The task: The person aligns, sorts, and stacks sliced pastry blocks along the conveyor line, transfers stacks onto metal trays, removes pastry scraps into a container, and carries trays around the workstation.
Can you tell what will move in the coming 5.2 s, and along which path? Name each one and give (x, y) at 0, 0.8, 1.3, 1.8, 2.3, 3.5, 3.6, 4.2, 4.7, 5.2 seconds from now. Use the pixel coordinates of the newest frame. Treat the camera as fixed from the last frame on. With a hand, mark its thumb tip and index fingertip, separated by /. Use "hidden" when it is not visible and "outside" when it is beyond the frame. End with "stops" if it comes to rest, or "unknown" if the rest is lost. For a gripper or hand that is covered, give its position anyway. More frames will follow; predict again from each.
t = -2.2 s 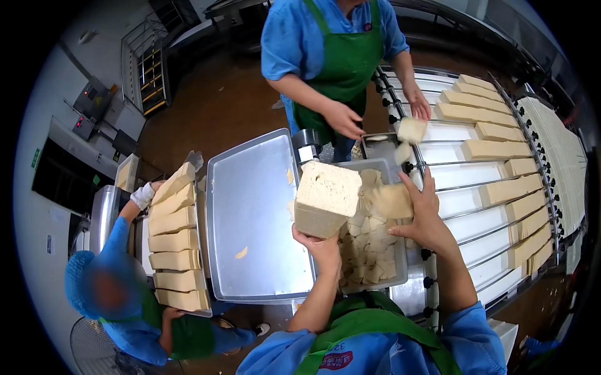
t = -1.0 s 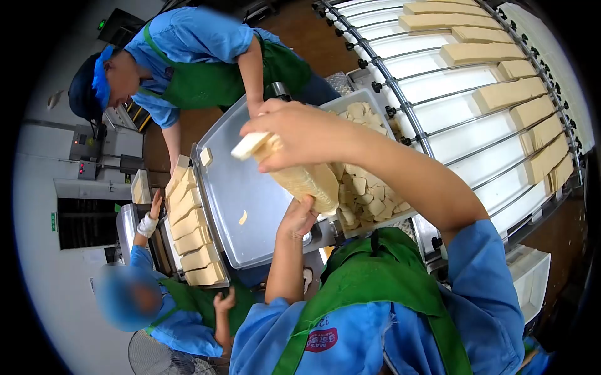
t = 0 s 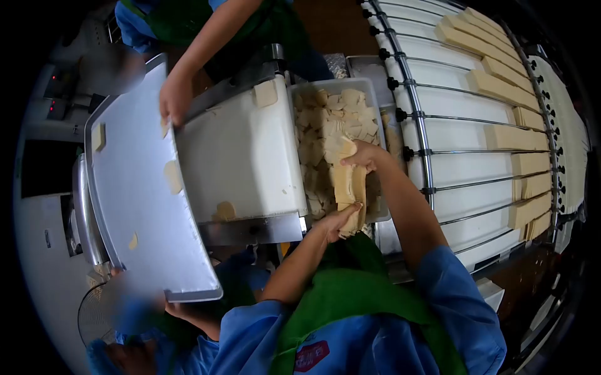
white plastic bin: (490, 294) (490, 294) (490, 294) (454, 338) (427, 348) (351, 163) (353, 158) (346, 152) stops
metal tray: (147, 194) (147, 194) (147, 194) (147, 194) (147, 194) (224, 177) (220, 170) (225, 172) (230, 175) (230, 165)
sliced pastry block: (243, 236) (243, 236) (243, 236) (243, 236) (243, 236) (243, 236) (243, 236) (243, 236) (243, 236) (235, 246)
left hand: (357, 201)/(359, 211) (295, 209)/(287, 191) (300, 206)/(289, 190) (337, 257)/(342, 244) (370, 303)/(373, 297) (306, 240)/(301, 233) (302, 234)/(297, 232) (293, 240)/(287, 238) (180, 260)/(174, 253) (205, 268)/(186, 238)
right hand: (342, 162)/(345, 152) (330, 125)/(323, 114) (335, 198)/(341, 188) (407, 348)/(404, 341) (359, 369)/(362, 363) (345, 229)/(350, 225) (342, 223)/(347, 219) (345, 227)/(350, 228) (283, 245)/(292, 231) (271, 268)/(273, 231)

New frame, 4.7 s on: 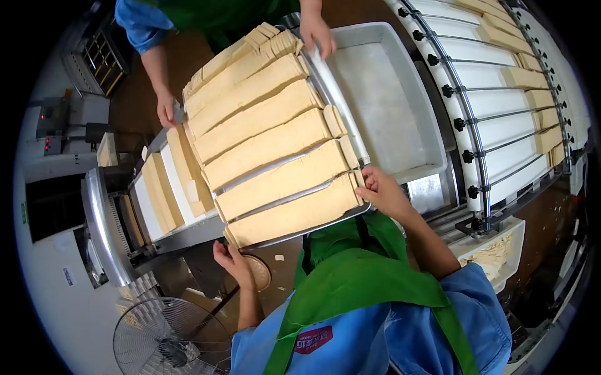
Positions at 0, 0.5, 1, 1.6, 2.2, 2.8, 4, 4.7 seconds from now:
sliced pastry block: (293, 214) (294, 214) (423, 201) (521, 187) (540, 171) (546, 164) hidden hidden
sliced pastry block: (282, 181) (282, 181) (282, 181) (282, 181) hidden hidden (281, 185) (360, 149)
left hand: (232, 245)/(221, 241) (263, 247)/(236, 217) unknown
right hand: (359, 191)/(363, 176) (348, 221)/(345, 179) unknown

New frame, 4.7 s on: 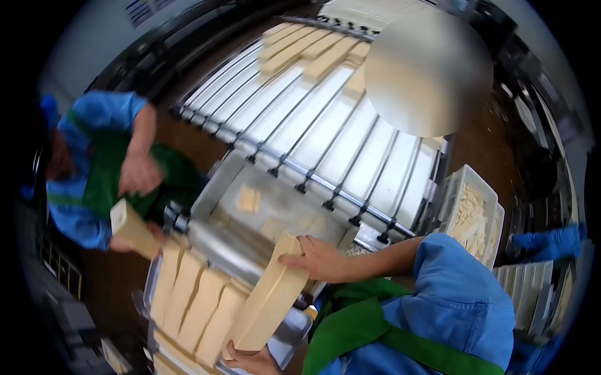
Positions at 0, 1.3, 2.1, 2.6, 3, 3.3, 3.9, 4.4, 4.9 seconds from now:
sliced pastry block: (268, 298) (327, 89) hidden hidden hidden hidden hidden (366, 70) (366, 70)
sliced pastry block: (222, 323) (222, 323) (222, 323) (226, 321) (247, 331) (248, 330) (307, 257) (369, 159) (383, 127)
left hand: (254, 338)/(226, 342) (320, 101)/(318, 92) (263, 298)/(248, 294) (199, 353)/(189, 360) (232, 362)/(214, 360) (244, 363)/(219, 366) (287, 301)/(260, 312) (370, 196)/(356, 174) (386, 154)/(382, 137)
right hand: (302, 264)/(280, 257) (341, 58)/(348, 58) (252, 272)/(245, 257) (243, 307)/(216, 284) (261, 322)/(231, 305) (259, 314)/(239, 309) (346, 227)/(343, 203) (391, 125)/(387, 101) (395, 86)/(400, 90)

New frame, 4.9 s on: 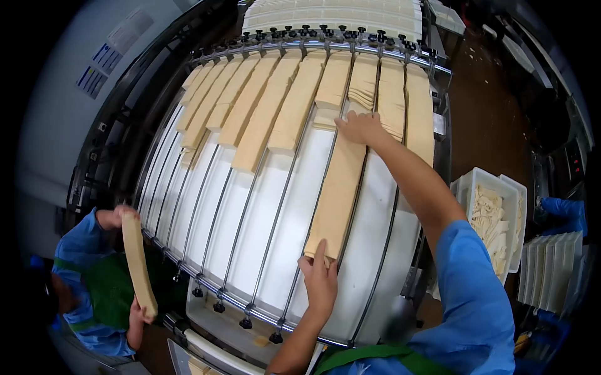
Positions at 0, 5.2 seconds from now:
left hand: (333, 266)/(323, 244) outside
right hand: (338, 123)/(352, 119) (242, 311)/(239, 302)

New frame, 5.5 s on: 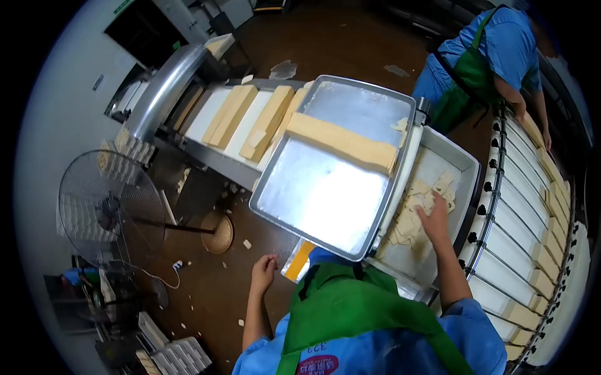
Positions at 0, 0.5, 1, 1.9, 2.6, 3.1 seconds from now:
sliced pastry block: (340, 142) (340, 142) (340, 142) (323, 148) (412, 195) (510, 263)
left hand: (276, 262)/(278, 258) (282, 240)/(282, 234) (282, 202)/(277, 188) (307, 157)/(292, 142) (362, 192)/(339, 174) (480, 257)/(499, 238)
right hand: (419, 208)/(434, 193) (397, 165)/(394, 136) (397, 159)/(403, 146) (376, 155)/(379, 129) (452, 216)/(467, 205) (528, 272)/(536, 277)

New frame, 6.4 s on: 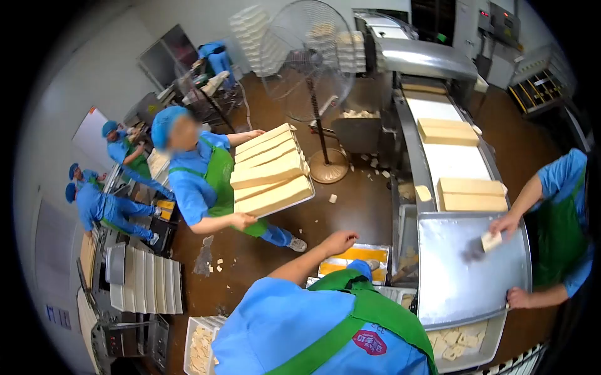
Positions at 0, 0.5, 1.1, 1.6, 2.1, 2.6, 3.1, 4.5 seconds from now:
metal tray of pastry blocks: (270, 173) (270, 173) (270, 173) (467, 188) (466, 184) (490, 199) (508, 258) (490, 270)
left hand: (354, 241)/(356, 238) (323, 194)/(326, 192) (393, 217)/(397, 213) (432, 167)/(431, 165) (424, 125)/(420, 124) (461, 136)/(462, 141) (471, 190)/(464, 197) (531, 220)/(527, 225)
right hand: (458, 374)/outside (456, 369)/(463, 372) (476, 315)/(479, 313) (475, 244)/(472, 246) (479, 244)/(475, 249) (495, 280)/(498, 282) (507, 366)/(503, 364) (434, 269)/(428, 264)

